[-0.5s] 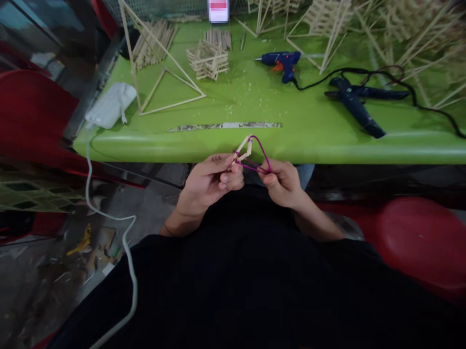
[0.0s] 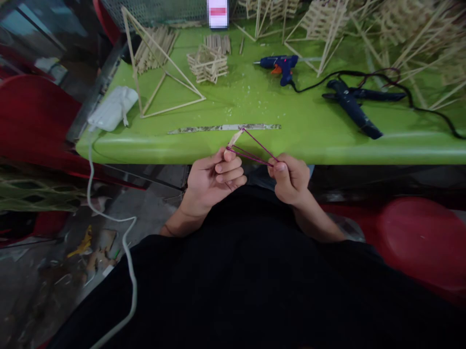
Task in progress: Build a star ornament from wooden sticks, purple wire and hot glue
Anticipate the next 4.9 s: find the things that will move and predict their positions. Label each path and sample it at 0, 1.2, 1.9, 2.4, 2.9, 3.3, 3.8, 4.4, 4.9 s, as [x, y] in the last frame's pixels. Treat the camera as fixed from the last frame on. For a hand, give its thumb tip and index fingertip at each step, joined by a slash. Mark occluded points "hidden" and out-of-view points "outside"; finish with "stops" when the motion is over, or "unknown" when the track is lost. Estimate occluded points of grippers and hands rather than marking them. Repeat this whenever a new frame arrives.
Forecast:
small stick triangle with purple wire: [235, 142] [222, 117] [268, 78] [272, 60] [261, 31] [254, 42] outside [265, 5] [226, 52]
layered wooden stick star: [208, 64] [208, 64] [210, 64] [223, 66] [237, 84] [240, 95] [238, 97] [239, 100] [236, 88]
left hand: [230, 142]/[224, 159] [246, 165]/[248, 159] [227, 67]/[216, 33] [231, 78]/[232, 38] [244, 108]/[236, 51] [240, 117]/[236, 67] [230, 108]/[235, 68] [226, 119]/[244, 73] [236, 99]/[238, 54]
right hand: [272, 164]/[269, 176] [208, 74]/[262, 77] [261, 18]/[312, 12] outside/[313, 6] [253, 1]/[288, 26] [251, 33]/[273, 42] outside/[294, 10] outside [216, 26]/[253, 36]

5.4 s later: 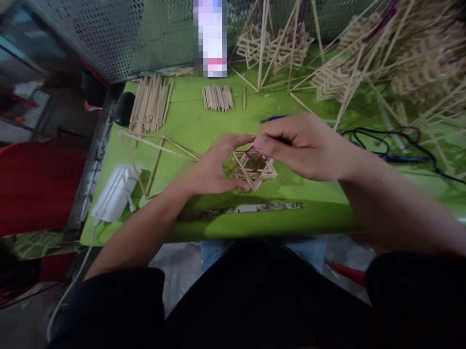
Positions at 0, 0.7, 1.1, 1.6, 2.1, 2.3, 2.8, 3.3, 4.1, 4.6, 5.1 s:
left hand: [251, 192]/[255, 140] [256, 186]/[256, 151] [250, 186]/[255, 151] [250, 183]/[256, 151] [250, 184]/[257, 150] [250, 184]/[257, 149] [250, 185]/[257, 150] [250, 185]/[257, 150] [251, 184]/[257, 151] [250, 186]/[254, 136] [246, 188]/[251, 152]
right hand: [241, 151]/[283, 156] [252, 156]/[294, 160] [248, 159]/[290, 164] [252, 154]/[285, 163] [279, 158]/[286, 157] [277, 164]/[275, 153] [278, 179]/[296, 184] [275, 176]/[287, 179] [271, 202]/[280, 211] [268, 167]/[278, 177] [269, 166]/[283, 172]

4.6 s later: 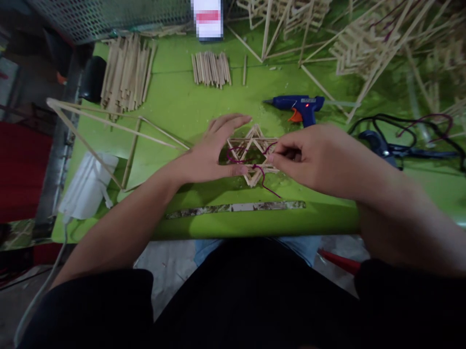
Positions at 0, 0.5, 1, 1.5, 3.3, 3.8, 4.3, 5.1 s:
blue hot glue gun: [301, 106] [301, 106] [301, 106] [301, 106] [301, 106] [301, 106] [301, 106] [317, 74]
left hand: [246, 182]/[254, 120] [241, 185]/[249, 140] [217, 162]/[206, 161] [245, 174]/[250, 139] [243, 189]/[256, 136] [245, 176]/[252, 136] [244, 178]/[252, 137] [244, 178]/[252, 132]

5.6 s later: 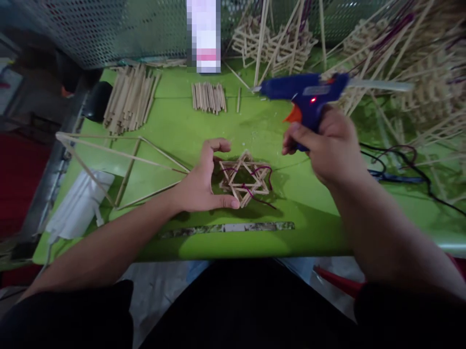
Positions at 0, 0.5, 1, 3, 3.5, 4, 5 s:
blue hot glue gun: [307, 93] [312, 101] [301, 107] [273, 141] [299, 118] [314, 114] [350, 104]
left hand: [231, 218]/[230, 147] [242, 195]/[244, 159] [239, 193]/[244, 162] [214, 168]/[211, 173] [196, 149]/[180, 174] [200, 163]/[198, 155] [196, 250]/[198, 258]
right hand: [278, 126]/[295, 126] [282, 136]/[298, 139] [284, 142]/[292, 146] [252, 178]/[278, 178] [277, 157]/[292, 165] unknown

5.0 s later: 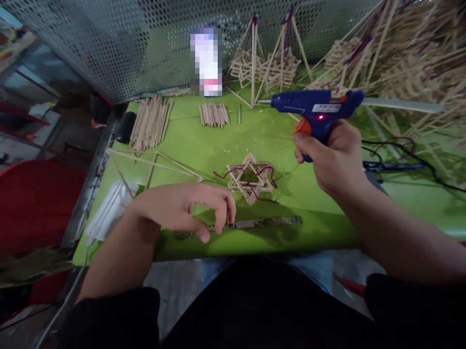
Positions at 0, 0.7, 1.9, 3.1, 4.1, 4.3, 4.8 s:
blue hot glue gun: [317, 108] [307, 121] [308, 113] [305, 119] [317, 112] [325, 115] [306, 139]
left hand: [213, 238]/[216, 241] [204, 157]/[209, 158] [215, 152]/[189, 175] [212, 164]/[209, 125] [243, 208]/[238, 147] [245, 211]/[241, 152] [248, 216]/[243, 151]
right hand: [283, 131]/[298, 142] [287, 143]/[297, 159] [285, 133]/[296, 145] [285, 138]/[294, 146] [291, 117]/[291, 135] [299, 124]/[301, 139] [284, 149]/[286, 158]

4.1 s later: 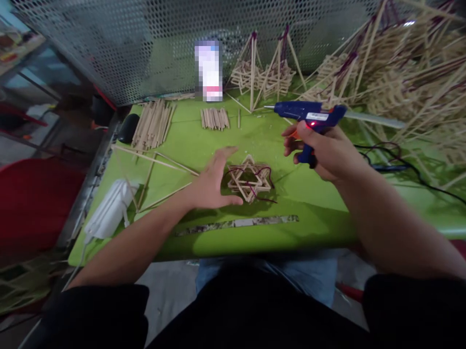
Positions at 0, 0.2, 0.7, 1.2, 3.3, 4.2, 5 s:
blue hot glue gun: [310, 116] [317, 119] [301, 141] hidden [293, 159] [300, 158] [299, 159]
left hand: [242, 207]/[237, 148] [244, 209]/[240, 153] [246, 214]/[242, 152] [244, 197]/[241, 151] unknown
right hand: [287, 120]/[287, 137] [295, 126]/[296, 140] [281, 149]/[283, 158] unknown

